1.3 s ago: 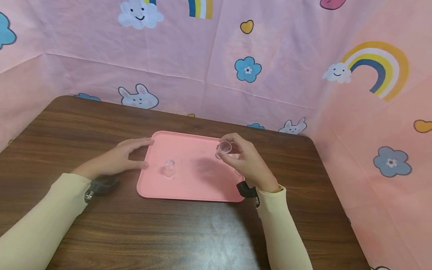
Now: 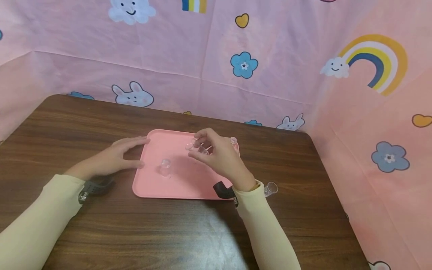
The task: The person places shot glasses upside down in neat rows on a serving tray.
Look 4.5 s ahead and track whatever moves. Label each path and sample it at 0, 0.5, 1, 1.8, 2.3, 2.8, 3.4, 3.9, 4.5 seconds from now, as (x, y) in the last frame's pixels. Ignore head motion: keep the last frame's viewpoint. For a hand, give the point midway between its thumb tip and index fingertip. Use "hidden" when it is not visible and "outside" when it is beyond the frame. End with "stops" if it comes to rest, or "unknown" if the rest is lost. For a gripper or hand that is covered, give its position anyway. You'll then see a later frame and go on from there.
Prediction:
clear shot glass: (194, 146) (205, 138) (197, 141) (181, 146) (170, 147) (168, 148) stops
right hand: (185, 147) (194, 136) (189, 138) (171, 144) (161, 146) (158, 147) (219, 149) (253, 165) (261, 181)

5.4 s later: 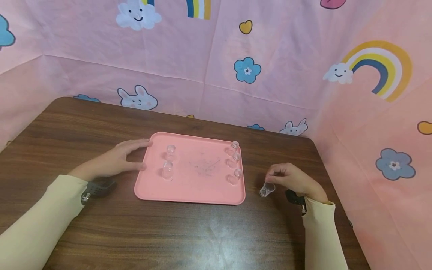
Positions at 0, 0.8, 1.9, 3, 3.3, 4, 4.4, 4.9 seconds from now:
clear shot glass: (267, 189) (258, 175) (253, 161) (251, 156) (255, 143) (216, 136) (195, 139) (205, 130)
right hand: (259, 181) (251, 174) (243, 161) (240, 158) (240, 144) (207, 140) (186, 140) (201, 134)

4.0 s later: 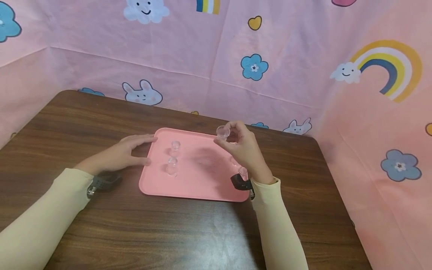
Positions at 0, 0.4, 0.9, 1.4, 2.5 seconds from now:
clear shot glass: (223, 133) (202, 136) (212, 127) (207, 137) (180, 134)
right hand: (213, 137) (192, 137) (207, 131) (200, 136) (172, 132)

